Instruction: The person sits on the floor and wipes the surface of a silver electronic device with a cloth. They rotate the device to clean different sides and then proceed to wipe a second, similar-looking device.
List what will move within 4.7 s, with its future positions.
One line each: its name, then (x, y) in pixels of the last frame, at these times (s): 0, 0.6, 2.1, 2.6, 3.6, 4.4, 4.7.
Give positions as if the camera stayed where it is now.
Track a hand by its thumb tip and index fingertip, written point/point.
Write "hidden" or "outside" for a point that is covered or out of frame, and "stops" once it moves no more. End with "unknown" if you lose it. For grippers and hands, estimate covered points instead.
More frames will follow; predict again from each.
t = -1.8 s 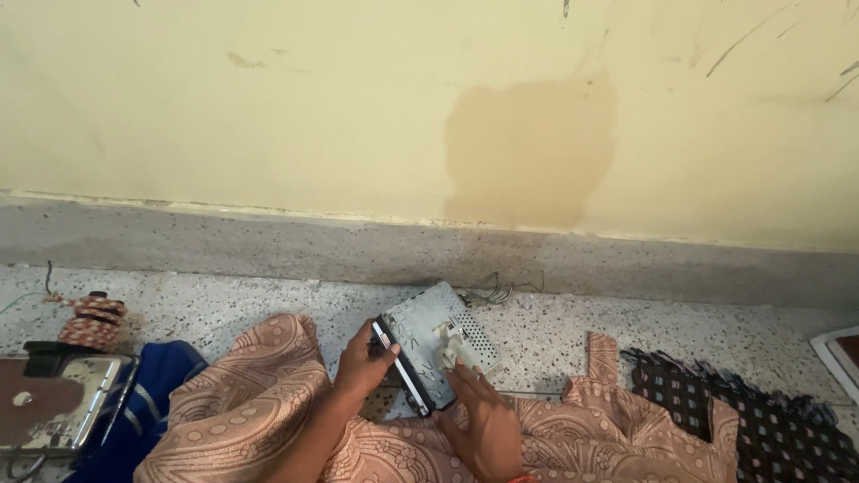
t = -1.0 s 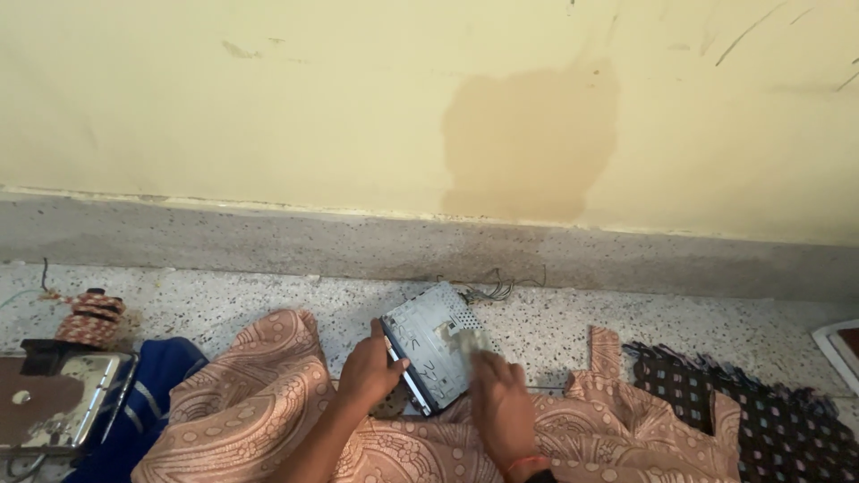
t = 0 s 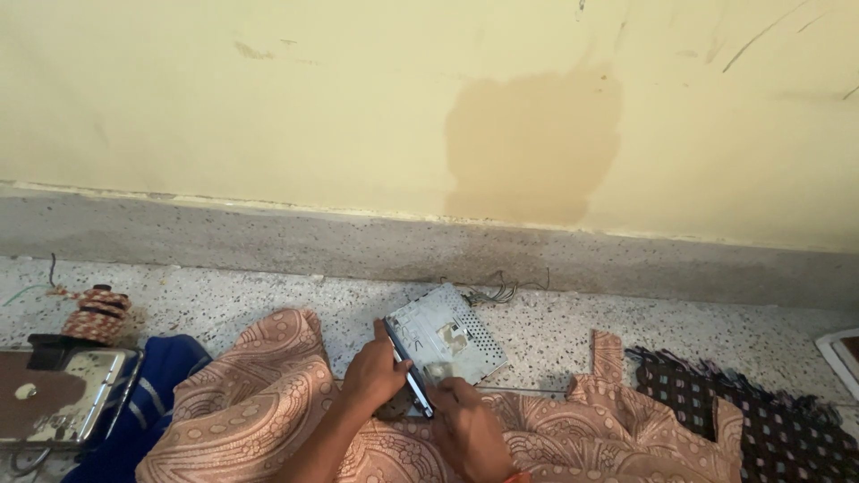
silver car stereo: (442, 345) (447, 352) (462, 356) stops
pale wiping cloth: (439, 373) (458, 380) (423, 361) (469, 372) (420, 353) (454, 366) (504, 383)
left hand: (409, 363)/(372, 319) (397, 369)/(373, 342) (405, 379)/(397, 366) (405, 382)/(399, 374) stops
right hand: (440, 416)/(429, 388) (463, 423)/(449, 397) (422, 393)/(417, 357) (474, 392)/(468, 371) (420, 368)/(425, 343) (456, 384)/(450, 362) (512, 398)/(506, 375)

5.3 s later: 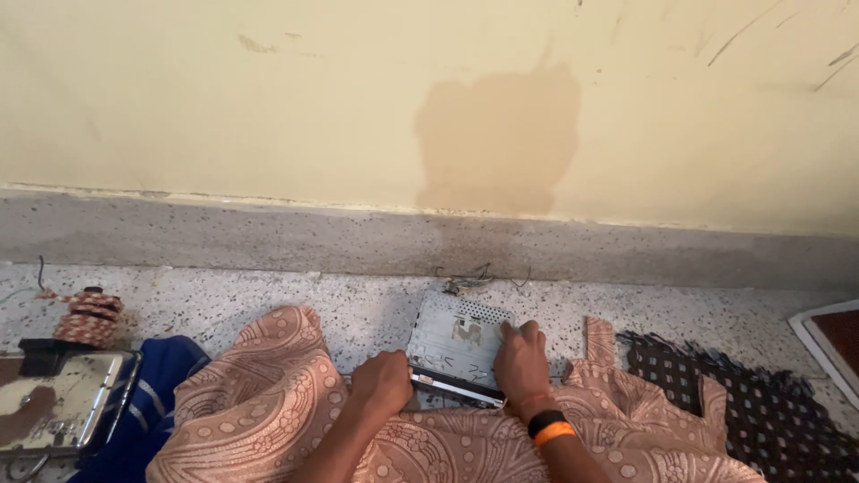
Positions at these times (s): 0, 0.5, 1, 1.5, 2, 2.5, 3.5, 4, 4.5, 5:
silver car stereo: (459, 347) (467, 349) (458, 349) (462, 351) (462, 351) (456, 346) (416, 293) (411, 292) (474, 355) (480, 347)
pale wiping cloth: (507, 329) (450, 294) (488, 302) (516, 371) (513, 377) (507, 372) (402, 298) (451, 348) (532, 356) (484, 351)
left hand: (401, 381)/(400, 375) (402, 383)/(401, 377) (406, 381)/(402, 378) (400, 382)/(399, 354) (437, 395)/(408, 359) (444, 345)/(397, 332) (376, 288)/(389, 286) (407, 325)/(379, 290) (460, 391)/(452, 345) (461, 385)/(447, 346)
right hand: (509, 348)/(505, 324) (439, 329)/(443, 294) (484, 324)/(483, 296) (511, 374)/(514, 376) (494, 379)/(510, 376) (487, 376)/(510, 359) (392, 304)/(397, 287) (457, 357)/(457, 336) (530, 363)/(535, 345) (491, 395)/(458, 359)

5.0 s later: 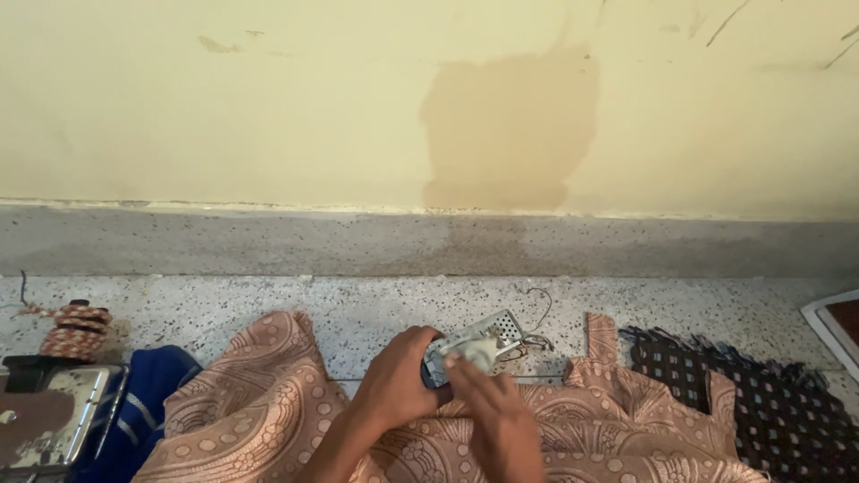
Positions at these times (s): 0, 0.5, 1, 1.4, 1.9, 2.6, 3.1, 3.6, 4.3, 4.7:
pale wiping cloth: (476, 356) (467, 374) (461, 372) (481, 369) (462, 377) (520, 338) (525, 339) (520, 340) (510, 352) (498, 362)
left hand: (452, 391)/(438, 351) (442, 391)/(442, 345) (439, 399)/(441, 346) (438, 405)/(445, 354) (432, 408)/(447, 357) (442, 401)/(443, 347) stops
right hand: (485, 401)/(449, 364) (463, 413)/(443, 383) (455, 405)/(435, 380) (476, 393)/(456, 364) (469, 417)/(434, 377) (514, 368)/(506, 322) (518, 383)/(515, 327) (508, 369)/(506, 328) (509, 382)/(497, 332) (487, 392)/(483, 348)

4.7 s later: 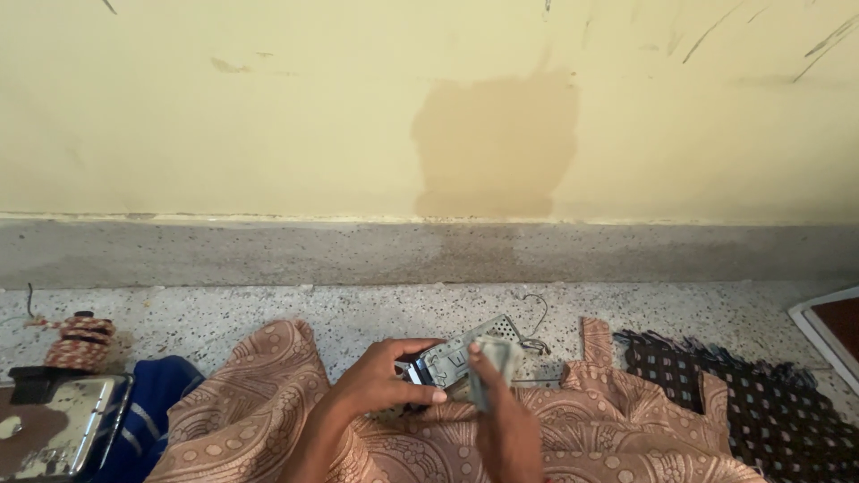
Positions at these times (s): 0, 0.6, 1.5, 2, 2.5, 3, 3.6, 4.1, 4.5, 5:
pale wiping cloth: (495, 364) (528, 343) (515, 347) (532, 345) (493, 345) (506, 329) (474, 354) (471, 356) (473, 360) (494, 339)
right hand: (486, 394)/(481, 350) (515, 364)/(518, 329) (527, 383)/(523, 342) (543, 366)/(549, 341) (502, 381)/(497, 356) (530, 365)/(505, 349) (491, 392)/(472, 389) (488, 390)/(471, 386) (486, 397)/(468, 389) (510, 374)/(489, 354)

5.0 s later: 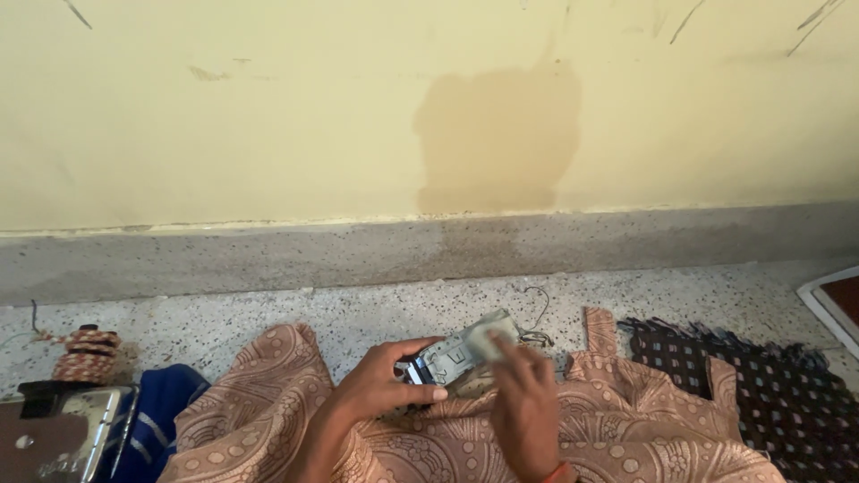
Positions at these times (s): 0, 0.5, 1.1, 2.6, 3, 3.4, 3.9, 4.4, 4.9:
silver car stereo: (459, 356) (460, 356) (463, 355) (457, 354) (359, 311) (176, 301) (157, 306) stops
pale wiping cloth: (491, 335) (502, 334) (509, 329) (505, 336) (489, 354) (481, 365) (473, 373) (471, 377) (469, 380)
metal sandwich toaster with cord-wrapped handle: (59, 429) (59, 429) (59, 429) (59, 429) (59, 429) (59, 429) (59, 429) (104, 395) hidden
left hand: (444, 400)/(441, 343) (447, 406)/(441, 349) (444, 407)/(430, 357) (432, 393)/(422, 355) (332, 341)/(313, 311) (140, 323)/(106, 292) (237, 344)/(216, 328) (258, 346)/(244, 330) (263, 351)/(252, 334)
right hand: (508, 370)/(487, 351) (508, 371)/(493, 339) (511, 384)/(494, 341) (511, 388)/(497, 352) (512, 391)/(502, 351) (510, 400)/(491, 356) (505, 408)/(483, 360) (501, 409)/(480, 360) (496, 408)/(476, 363)

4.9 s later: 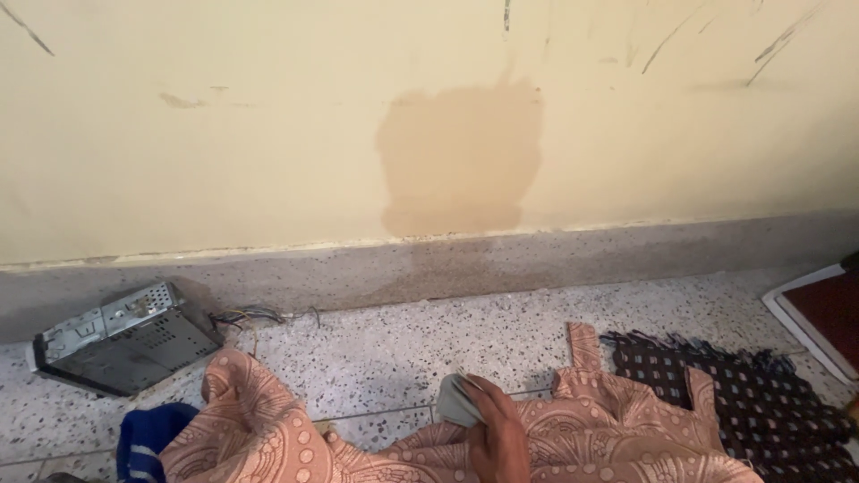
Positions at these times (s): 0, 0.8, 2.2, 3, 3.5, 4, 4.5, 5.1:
pale wiping cloth: (458, 401) (457, 403) (428, 410) (432, 395) (440, 396) (450, 384) (456, 378) (456, 378)
metal sandwich toaster with cord-wrapped handle: hidden hidden (432, 377) (424, 417) (449, 398) (447, 390) (435, 410) (440, 406)
left hand: (243, 381)/(231, 363) (223, 379)/(220, 357) (337, 358)/(337, 365) (338, 359)/(363, 371) (409, 373)/(410, 397) (353, 364)/(348, 357) (336, 392)/(339, 374) (339, 405)/(340, 413)
right hand: (486, 429)/(464, 383) (488, 430)/(463, 383) (434, 454)/(420, 433) (426, 448)/(415, 417) (458, 445)/(433, 424) (470, 426)/(440, 415) (473, 428)/(446, 403) (476, 430)/(447, 404)

